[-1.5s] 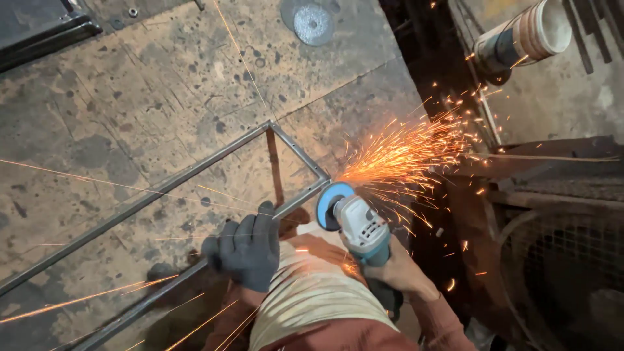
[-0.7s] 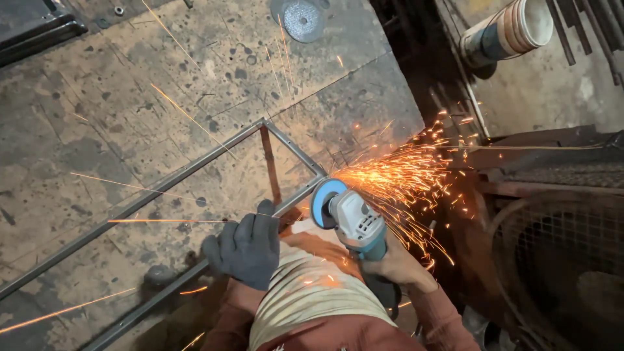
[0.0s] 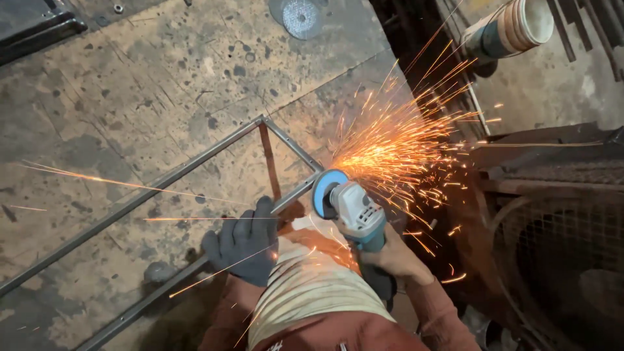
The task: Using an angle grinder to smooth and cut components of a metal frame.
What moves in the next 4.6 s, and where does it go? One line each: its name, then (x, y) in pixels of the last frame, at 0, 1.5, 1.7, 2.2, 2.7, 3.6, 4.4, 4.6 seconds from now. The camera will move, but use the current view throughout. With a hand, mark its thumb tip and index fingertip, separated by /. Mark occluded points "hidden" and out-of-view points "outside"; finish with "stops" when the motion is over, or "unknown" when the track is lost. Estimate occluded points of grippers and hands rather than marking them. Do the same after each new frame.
angle grinder with blue disc: (359, 218) (352, 227) (353, 223) (354, 219) (351, 224) (360, 204) (354, 179) (383, 154)
rectangular metal tube frame: (158, 232) (154, 236) (155, 234) (151, 237) (151, 239) (137, 246) (107, 248) (104, 242)
left hand: (268, 210)/(262, 201) (269, 211)/(261, 200) (269, 212)/(261, 202) (271, 211)/(262, 201) (267, 209)/(262, 201) (254, 196)/(243, 183) (242, 174)/(227, 154) (245, 161)/(228, 160)
right hand: (355, 256)/(357, 227) (352, 266)/(352, 225) (356, 262)/(357, 222) (353, 259)/(357, 217) (349, 262)/(349, 222) (353, 242)/(355, 212) (349, 213)/(357, 180) (368, 193)/(367, 155)

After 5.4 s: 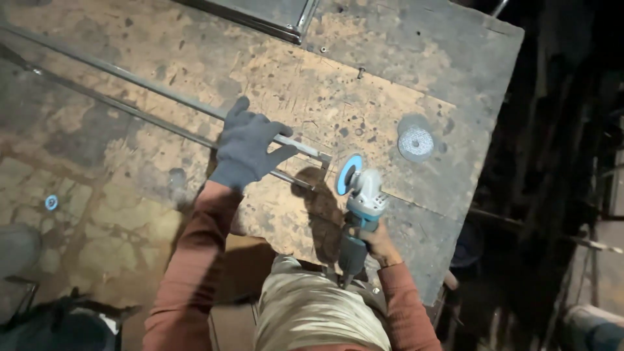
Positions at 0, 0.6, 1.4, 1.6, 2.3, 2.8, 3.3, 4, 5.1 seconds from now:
angle grinder with blue disc: (364, 209) (346, 209) (349, 208) (349, 209) (350, 203) (351, 204) (355, 197) (347, 213) (346, 211)
rectangular metal tube frame: (164, 113) (170, 109) (168, 115) (168, 115) (174, 124) (171, 129) (185, 126) (180, 123) (177, 116)
left hand: (294, 150)/(284, 135) (289, 163)/(285, 149) (291, 164)/(286, 152) (292, 162)/(286, 151) (288, 165)/(283, 154) (285, 165)/(280, 155) (286, 161)/(281, 149) stops
right hand: (352, 232)/(356, 209) (342, 236)/(335, 213) (343, 235)/(338, 212) (343, 237)/(338, 209) (345, 231)/(339, 210) (346, 232)/(338, 210) (349, 221)/(350, 202) (344, 240)/(337, 218) (336, 236)/(335, 214)

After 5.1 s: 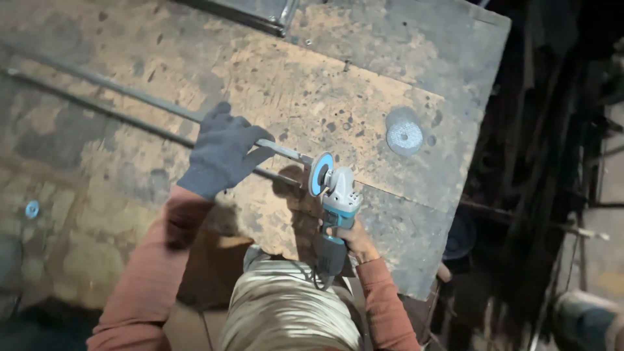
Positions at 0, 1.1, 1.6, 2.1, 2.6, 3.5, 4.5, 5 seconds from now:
angle grinder with blue disc: (337, 207) (313, 216) (302, 229) (298, 237) (296, 258) (282, 309) (322, 331) (327, 341)
rectangular metal tube frame: (156, 117) (168, 124) (174, 133) (177, 145) (179, 163) (196, 199) stops
left hand: (272, 155)/(268, 144) (256, 148)/(269, 137) (252, 166)/(264, 157) (253, 181)/(263, 171) (251, 205)/(259, 195) (257, 263)/(265, 255) (261, 266)/(267, 260) (262, 266)/(268, 259)
right hand: (329, 232)/(326, 210) (283, 234)/(299, 218) (276, 250)/(292, 231) (268, 248)/(291, 232) (268, 276)/(291, 256) (256, 335)/(281, 318) (308, 345)/(314, 333) outside/(320, 345)

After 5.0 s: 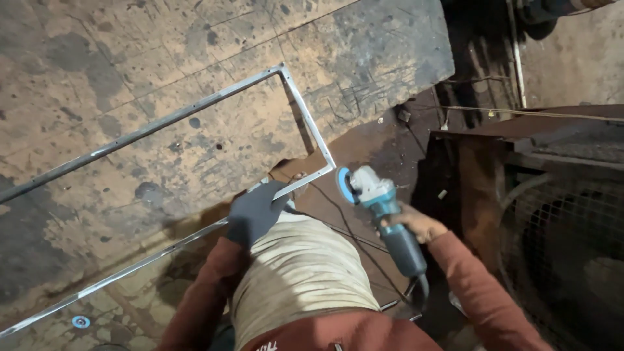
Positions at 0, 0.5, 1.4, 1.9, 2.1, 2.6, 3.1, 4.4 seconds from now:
angle grinder with blue disc: (380, 203) (372, 203) (297, 138) hidden hidden hidden hidden hidden
rectangular metal tube frame: (166, 190) (175, 187) (116, 164) (88, 109) (85, 101) (102, 101) (113, 107) (124, 105)
left hand: (286, 196)/(285, 186) (290, 194)/(287, 182) (255, 134)/(249, 113) (234, 123)/(238, 87) (238, 121)/(240, 88) (247, 119)/(246, 84) (252, 123)/(252, 86) (258, 125)/(260, 100)
right hand: (384, 224)/(376, 209) (369, 233)/(365, 205) (289, 162)/(303, 137) unknown

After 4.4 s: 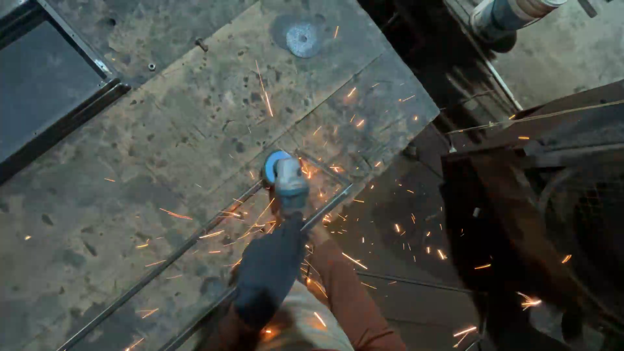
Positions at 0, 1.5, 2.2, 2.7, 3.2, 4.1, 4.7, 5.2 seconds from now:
angle grinder with blue disc: hidden (285, 187) (282, 197) (282, 198) (281, 209) (274, 186) (273, 185) (275, 176)
rectangular metal tube frame: (203, 268) (211, 246) (211, 249) (210, 239) (215, 229) (217, 226) (223, 223) (223, 223)
left hand: (302, 238)/(296, 217) (292, 221)/(287, 197) (276, 218)/(278, 195) (270, 194)/(269, 173) (269, 189)/(269, 171) stops

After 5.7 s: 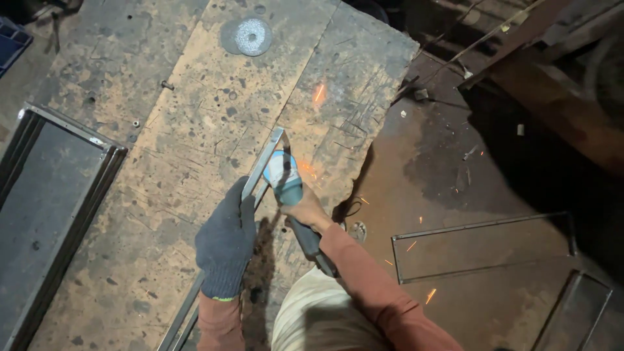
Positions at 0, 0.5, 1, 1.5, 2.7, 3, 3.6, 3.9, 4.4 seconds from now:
rectangular metal tube frame: (215, 249) (224, 251) (223, 249) (219, 250) (222, 252) (224, 253) (252, 259) (267, 259) (256, 255)
left hand: (249, 199)/(242, 180) (259, 203)/(252, 183) (256, 199)/(249, 180) (237, 193)/(231, 174) (253, 199)/(245, 179) (255, 200)/(249, 182) (297, 225)/(289, 206) (326, 242)/(322, 219) (306, 234)/(299, 212)
right hand: (280, 208)/(290, 190) (283, 201)/(292, 175) (276, 204)/(283, 185) (287, 205)/(293, 185) (283, 199)/(284, 187) (277, 206)/(279, 191) (278, 201)/(281, 190) (275, 201)/(281, 185) (281, 203)/(286, 183)

